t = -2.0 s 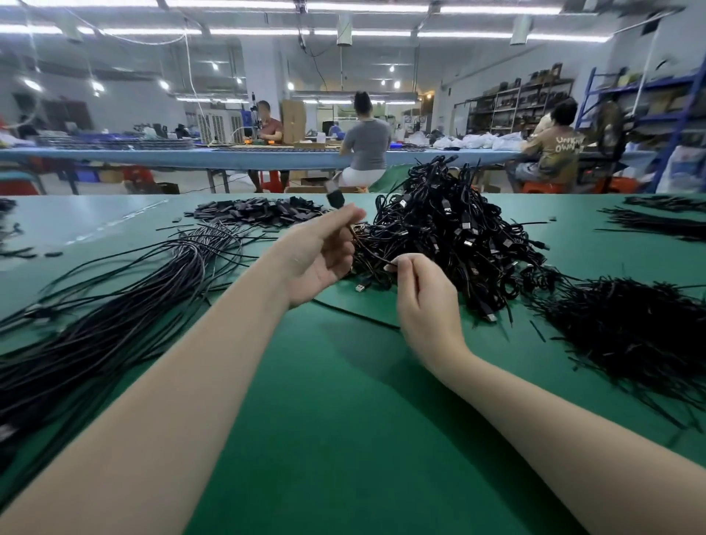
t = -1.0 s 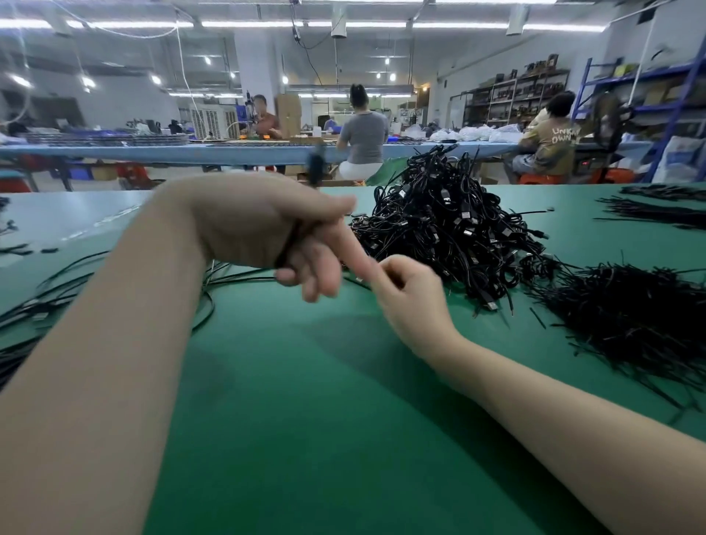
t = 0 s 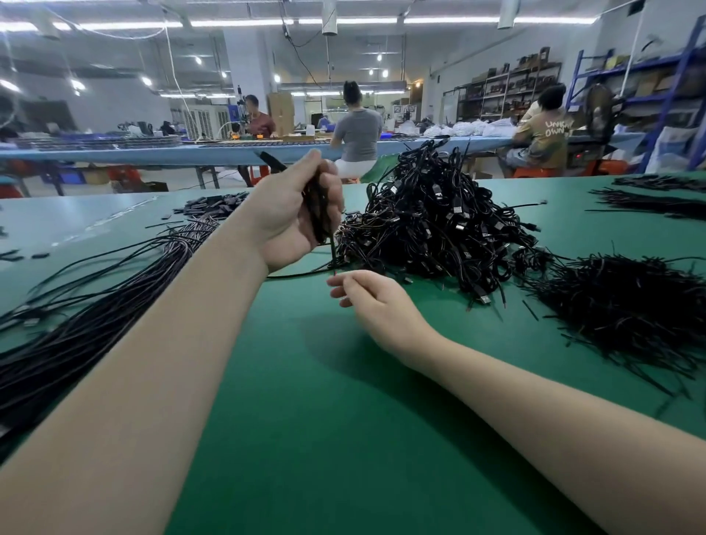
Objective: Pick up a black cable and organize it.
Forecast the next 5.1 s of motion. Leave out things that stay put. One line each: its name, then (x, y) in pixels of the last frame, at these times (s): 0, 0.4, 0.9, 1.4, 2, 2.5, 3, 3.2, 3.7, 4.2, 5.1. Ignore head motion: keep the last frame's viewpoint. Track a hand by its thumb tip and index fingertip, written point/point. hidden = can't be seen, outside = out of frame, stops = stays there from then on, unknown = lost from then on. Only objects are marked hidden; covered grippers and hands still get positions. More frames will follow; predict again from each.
black USB cable: (319, 212) (350, 266) (359, 271) (359, 281) (380, 267) (401, 288) (353, 270) (353, 270) (365, 253) (374, 280) (427, 294)
black twist tie: hidden hidden hidden hidden hidden hidden hidden hidden (444, 229) (382, 280) (420, 284)
left hand: (322, 152)/(334, 169) (371, 216)/(378, 244) (378, 225)/(396, 253) (369, 231)/(386, 260) (349, 272)/(380, 233) (399, 291)/(382, 297) (349, 268)/(337, 295) (349, 270)/(337, 297) (364, 252)/(360, 277) (374, 280)/(358, 304) (412, 297)/(386, 302)
right hand: (347, 277)/(326, 283) (360, 267)/(355, 274) (367, 256)/(349, 264) (337, 289)/(341, 291) (376, 275)/(380, 292) (406, 279)/(415, 279) (584, 290)/(583, 279) (585, 296)/(584, 283) (439, 216)/(442, 225) (388, 274)/(388, 275) (411, 274)/(428, 284)

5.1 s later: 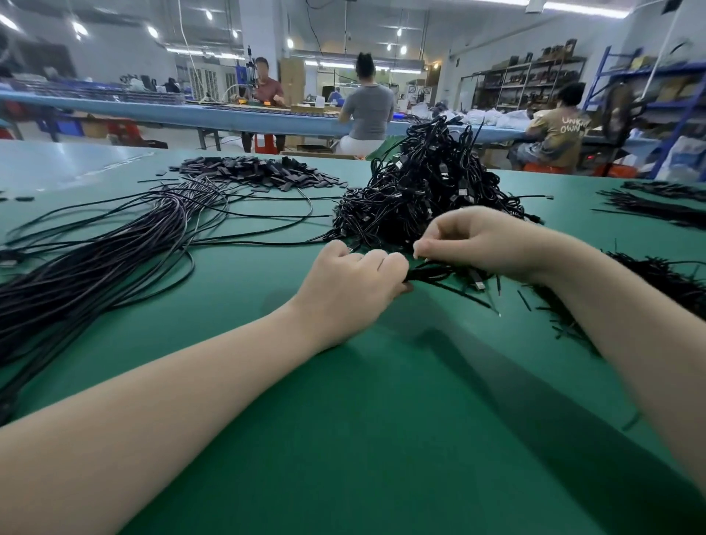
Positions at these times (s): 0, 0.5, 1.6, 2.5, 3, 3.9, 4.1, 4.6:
black USB cable: (421, 272) (409, 272) (407, 252) (383, 242) (402, 263) (385, 278) (380, 274) (388, 248)
black twist tie: (415, 260) (399, 260) (403, 267) (379, 255) (400, 265) (387, 256) (382, 253) (391, 256)
left hand: (405, 274)/(378, 277) (406, 278)/(384, 288) (403, 263)/(391, 275) (375, 241)/(373, 261) (381, 253)/(402, 265) (381, 249)/(354, 236) (380, 246)/(376, 245) (387, 257)/(388, 261)
right hand: (407, 249)/(423, 262) (408, 218)/(397, 247) (408, 255)/(403, 262) (382, 254)/(381, 261) (409, 269)/(398, 270) (399, 258)/(400, 265) (403, 266)/(400, 267) (400, 257)/(402, 267)

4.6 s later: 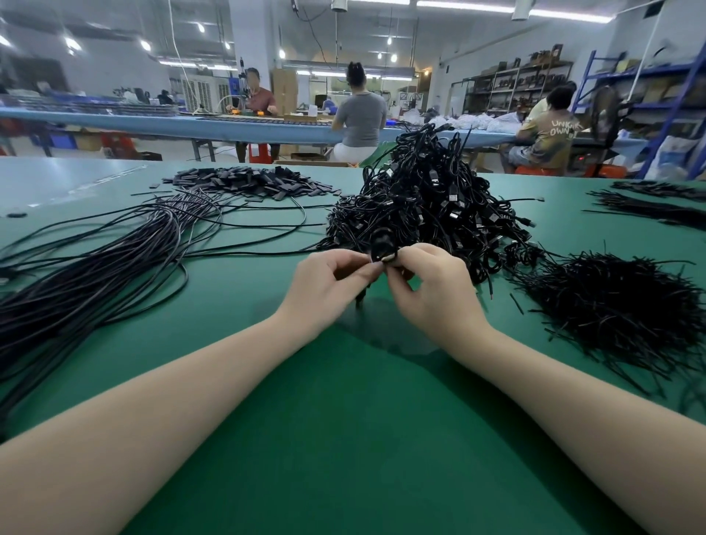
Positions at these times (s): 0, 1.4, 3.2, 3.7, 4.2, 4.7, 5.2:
black USB cable: (381, 254) (354, 279) hidden hidden hidden hidden hidden
black USB cable: hidden hidden hidden hidden (300, 203) (395, 234) (337, 214)
left hand: (381, 263)/(382, 267) (354, 270)/(371, 244) unknown
right hand: (393, 263)/(396, 272) (388, 262)/(381, 265) (354, 290)/(352, 287) (355, 290)/(352, 286) (380, 247)/(417, 199) (448, 252)/(432, 240) (360, 253)/(347, 277)

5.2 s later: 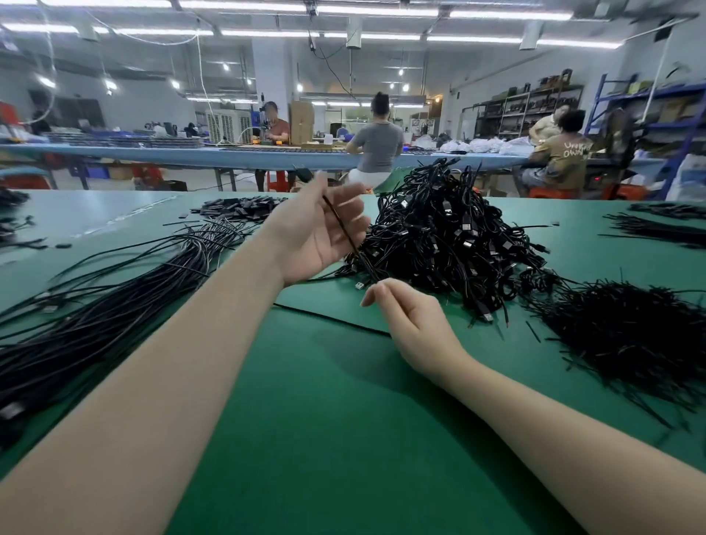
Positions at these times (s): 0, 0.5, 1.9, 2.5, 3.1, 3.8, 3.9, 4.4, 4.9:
black USB cable: (355, 249) (368, 259) (356, 245) (373, 281) (382, 280) (404, 293) (413, 300) (379, 281) (379, 282)
left hand: (332, 173)/(367, 190) (360, 215)/(371, 242) (354, 186)/(373, 201) (382, 245)/(391, 263) (400, 253)/(412, 268) (378, 291)/(381, 291) (384, 299)/(384, 309) (373, 288)/(361, 310) (377, 291)/(361, 314)
right hand: (377, 285)/(364, 307) (383, 279)/(368, 297) (373, 282)/(362, 298) (384, 280)/(370, 285) (373, 283)/(380, 307) (402, 297)/(415, 307) (418, 299)/(431, 303) (647, 284)/(653, 288) (587, 284)/(616, 280)

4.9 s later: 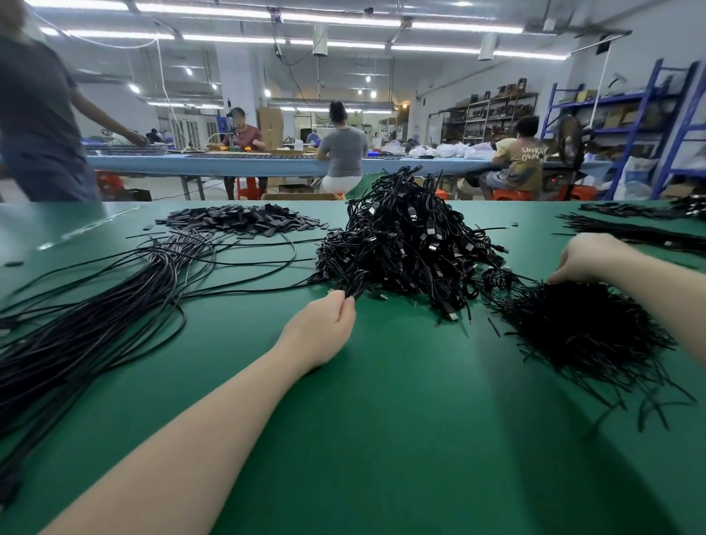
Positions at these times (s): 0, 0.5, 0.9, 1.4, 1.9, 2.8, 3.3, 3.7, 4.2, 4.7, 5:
black USB cable: (351, 287) (351, 282) (351, 284) (350, 287) (357, 296) (346, 270) (352, 277) (352, 277) (360, 292) (375, 287) (377, 289)
black twist tie: hidden (540, 263) (493, 230) (346, 279) (336, 293) (350, 289) (351, 295) (355, 286) stops
left hand: (350, 296)/(335, 319) (346, 291)/(339, 316) (349, 291)/(342, 316) (356, 298)/(343, 315) (355, 299)/(347, 301) (344, 274)/(344, 278) (346, 278)/(351, 283) (350, 275)/(347, 293) (355, 286)/(359, 301) (350, 291)/(373, 292) (348, 293)/(371, 297)
right hand: (541, 280)/(567, 275) (515, 248)/(528, 245) (498, 250)/(517, 242) (346, 273)/(355, 271) (338, 286)/(332, 282) (352, 283)/(350, 282) (348, 292)/(349, 296) (356, 287)/(357, 291) (369, 295)/(360, 291) (365, 290)/(368, 292) (359, 293)/(364, 301)

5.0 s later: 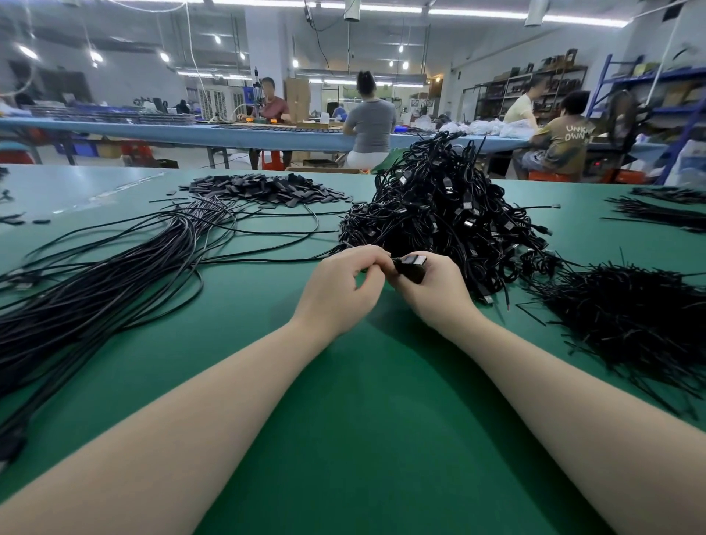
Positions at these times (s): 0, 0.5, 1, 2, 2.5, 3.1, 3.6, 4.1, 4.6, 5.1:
black USB cable: (404, 266) (384, 263) (386, 265) (379, 261) (369, 269) (360, 278) (339, 211) hidden hidden hidden
black twist tie: (385, 260) (386, 256) (384, 260) (386, 253) (373, 254) (366, 254) (339, 207) hidden hidden hidden
left hand: (373, 268)/(398, 274) (357, 266)/(383, 251) (387, 272)/(385, 258) (379, 269)/(386, 250) (365, 257)/(383, 246) (367, 253)/(378, 271) (348, 249)/(358, 276) (357, 254)/(356, 287) (98, 276)/(105, 271) (9, 315)/outside
right hand: (383, 270)/(389, 278) (400, 257)/(396, 255) (397, 257)/(387, 254) (397, 256)/(388, 252) (393, 258)/(385, 256) (390, 254)/(379, 253) (356, 203)/(347, 202) (369, 254)/(363, 229) (353, 293)/(354, 288) (356, 294)/(352, 291)

